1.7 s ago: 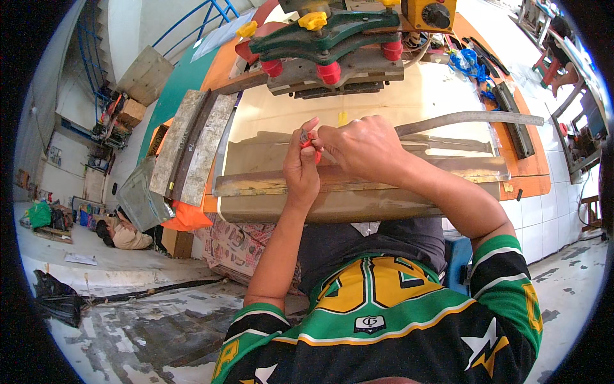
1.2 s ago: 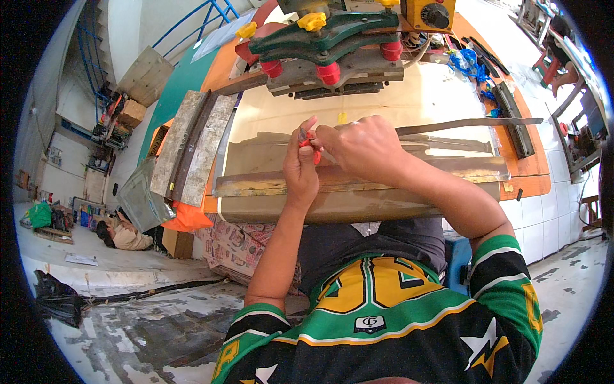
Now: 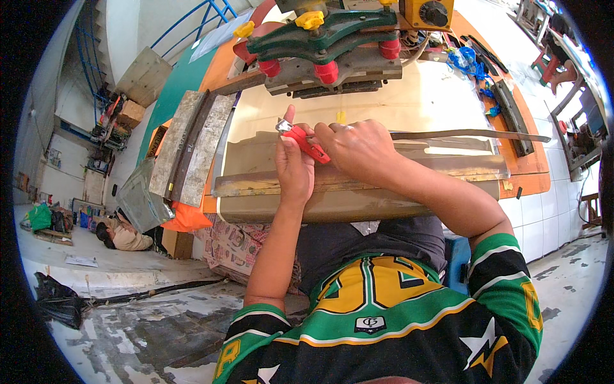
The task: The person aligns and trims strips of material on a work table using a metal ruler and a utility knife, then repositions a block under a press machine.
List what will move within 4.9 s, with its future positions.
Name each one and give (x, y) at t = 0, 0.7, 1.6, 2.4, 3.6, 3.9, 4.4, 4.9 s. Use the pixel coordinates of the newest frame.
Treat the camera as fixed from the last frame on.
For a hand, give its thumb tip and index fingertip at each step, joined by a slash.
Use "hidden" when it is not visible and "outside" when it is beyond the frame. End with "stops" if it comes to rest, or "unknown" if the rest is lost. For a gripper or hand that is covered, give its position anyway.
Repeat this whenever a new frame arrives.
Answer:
red utility knife: (303, 141) (306, 140) (308, 142) (305, 143) (285, 154) stops
left hand: (284, 139)/(287, 110) (287, 141)/(290, 108) (303, 155)/(294, 110) (292, 154)/(294, 111) (256, 145)/(288, 148) (257, 145)/(289, 149) (263, 141)/(293, 141) (265, 145)/(292, 144)
right hand: (322, 143)/(333, 136) (328, 143)/(324, 130) (327, 148)/(320, 128) (328, 145)/(321, 130) (326, 165)/(338, 154) stops

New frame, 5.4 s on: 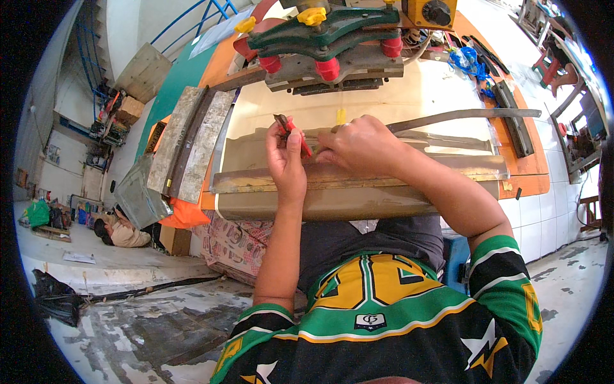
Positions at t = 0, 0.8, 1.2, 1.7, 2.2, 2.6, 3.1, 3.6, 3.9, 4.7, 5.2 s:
red utility knife: (295, 136) (290, 133) (293, 133) (294, 134) (283, 136) (272, 134) (274, 142) (275, 143) stops
left hand: (293, 132)/(287, 119) (295, 130)/(290, 123) (283, 132)/(293, 123) (280, 133)/(297, 130) (272, 133)/(282, 120) (263, 134)/(264, 118) (252, 136)/(271, 126) (251, 135)/(278, 131) (251, 135)/(279, 133) stops
right hand: (326, 159)/(335, 145) (325, 150)/(333, 133) (325, 148)/(334, 130) (324, 142)/(333, 126) (324, 145)/(335, 130) (327, 153)/(332, 137) (328, 157)/(334, 140) stops

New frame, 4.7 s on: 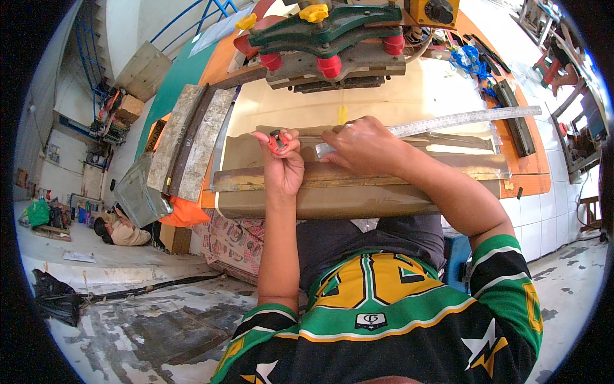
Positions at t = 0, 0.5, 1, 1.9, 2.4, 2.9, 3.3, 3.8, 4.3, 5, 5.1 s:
red utility knife: (278, 142) (279, 141) (280, 141) (281, 142) (301, 145) (303, 142) (301, 143) (302, 140) (308, 143) (309, 128) (311, 133)
long metal ruler: (428, 124) (428, 124) (428, 124) (428, 124) (427, 121) (428, 123) (428, 122) (429, 125) (445, 123) stops
left hand: (252, 133)/(281, 135) (253, 133)/(281, 134) (254, 133)/(282, 134) (255, 133)/(282, 134) (281, 130)/(300, 124) (288, 135)/(302, 114) (302, 150)/(294, 115) (303, 147)/(298, 116) (304, 146)/(303, 119) (310, 137)/(304, 112) (314, 137)/(306, 112)
right hand: (329, 161)/(337, 142) (329, 160)/(334, 141) (329, 160)/(336, 142) (330, 160)/(337, 143) (328, 146)/(331, 127) (334, 151)/(335, 131) (337, 150)/(336, 130) (323, 143)/(332, 130) (309, 136)/(322, 145) (308, 111)/(317, 128) (311, 110)/(319, 126)

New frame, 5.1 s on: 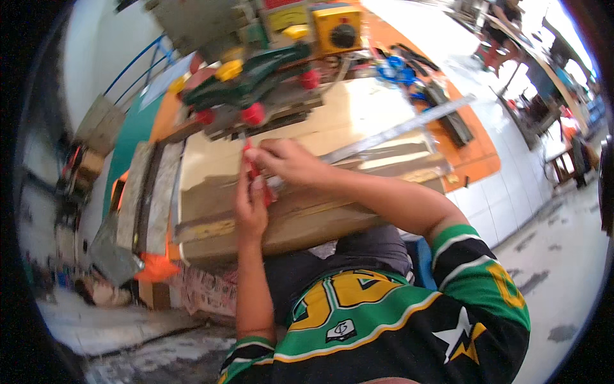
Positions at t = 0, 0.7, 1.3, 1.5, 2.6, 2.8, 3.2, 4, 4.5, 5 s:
red utility knife: (256, 173) (276, 165) (275, 175) (271, 180) (261, 184) (258, 186) (254, 186) (255, 183) (250, 180) (250, 186)
left hand: (259, 176)/(250, 154) (291, 182)/(260, 148) (277, 182)/(263, 152) (272, 186)/(265, 158) (258, 207)/(252, 183) (259, 209)/(253, 186) (255, 208)/(247, 188) (247, 198)/(254, 194) (255, 183)/(248, 187) (251, 184)/(250, 187)
right hand: (252, 152)/(264, 166) (273, 137)/(279, 152) (268, 148)/(278, 158) (267, 155)/(278, 160) (259, 176)/(271, 198) (259, 187)/(271, 202) (254, 191)/(270, 201) (253, 176)/(251, 181) (255, 168)/(259, 194) (248, 206)/(247, 193)

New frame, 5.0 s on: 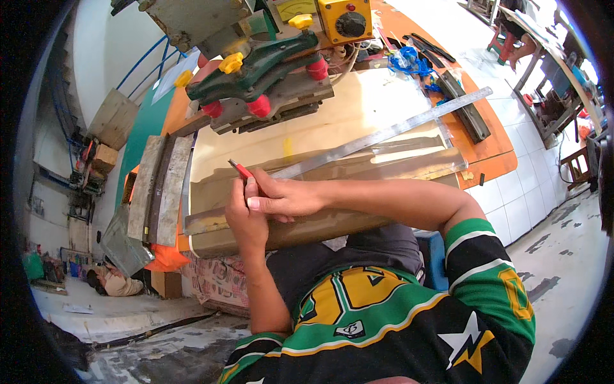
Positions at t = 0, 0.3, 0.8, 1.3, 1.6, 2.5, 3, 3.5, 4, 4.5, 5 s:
red utility knife: (251, 182) (252, 183) (262, 182) (253, 181) (253, 182) (263, 188) (257, 190) (249, 195) (252, 202) (267, 199) (251, 195)
left hand: (252, 181)/(252, 183) (245, 180)/(255, 180) (252, 174)/(248, 175) (245, 176)/(257, 178) (243, 180)/(249, 180) (247, 183)/(256, 181) (244, 184)/(257, 180) (238, 190)/(254, 192) (233, 199)/(250, 193) (248, 185)/(253, 190) (233, 189)/(247, 176)
right hand: (249, 204)/(249, 189) (256, 234)/(245, 171) (252, 170)/(252, 194) (256, 229)/(243, 171) (246, 200)/(246, 185) (255, 192)/(251, 183) (256, 221)/(251, 180) (269, 239)/(242, 169) (258, 234)/(237, 190) (253, 202)/(250, 203) (268, 242)/(238, 168)

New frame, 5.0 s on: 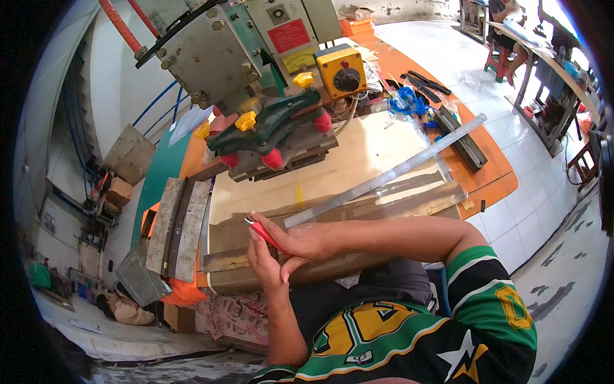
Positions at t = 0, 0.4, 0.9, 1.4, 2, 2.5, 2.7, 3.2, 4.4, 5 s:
red utility knife: (268, 237) (264, 250) (269, 228) (272, 233) (262, 221) (260, 198) (260, 196) (278, 173) (266, 185) (261, 184)
left hand: (251, 232)/(263, 220) (255, 242)/(267, 254) (247, 230)/(266, 233) (260, 231)/(267, 236) (242, 226)/(259, 220) (242, 227)/(257, 224) (250, 228)/(261, 230) (255, 228)/(264, 233) (259, 228)/(265, 231) (254, 226)/(265, 225)
right hand: (284, 280)/(255, 213) (294, 264)/(246, 238) (278, 255)/(259, 219) (279, 265)/(257, 239) (277, 246)/(275, 226) (280, 207)/(287, 198) (278, 206)/(283, 203) (284, 196)/(287, 196) (277, 197)/(281, 193) (275, 197)/(284, 193)

